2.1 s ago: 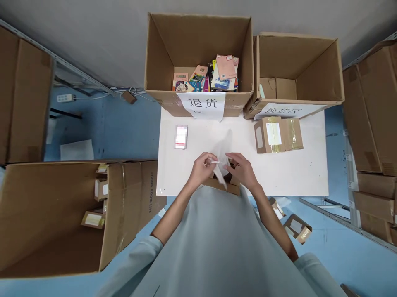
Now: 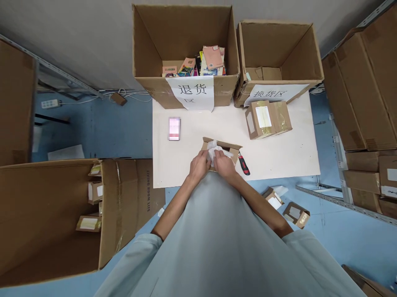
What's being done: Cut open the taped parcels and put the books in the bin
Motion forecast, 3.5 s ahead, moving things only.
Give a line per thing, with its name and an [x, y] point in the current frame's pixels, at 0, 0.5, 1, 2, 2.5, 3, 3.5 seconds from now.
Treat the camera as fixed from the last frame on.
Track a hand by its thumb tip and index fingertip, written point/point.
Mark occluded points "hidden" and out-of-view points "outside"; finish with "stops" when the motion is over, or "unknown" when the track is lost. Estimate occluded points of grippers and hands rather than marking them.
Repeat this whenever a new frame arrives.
small opened cardboard box: [221, 156] [219, 159] [217, 159] [316, 289] hidden hidden hidden
taped parcel with white label: [260, 120] [260, 120] [260, 120] [260, 120] [260, 120] [261, 125] [263, 130]
left hand: [208, 161]/[211, 154] [204, 158]/[208, 153] [202, 158]/[200, 155] [303, 251]/[302, 247] [256, 172]/[255, 171] [239, 141]/[238, 139] [269, 120]/[270, 109]
right hand: [216, 159]/[214, 153] [216, 162]/[214, 161] [231, 168]/[230, 168] outside/[304, 295] [268, 173]/[264, 172] unknown

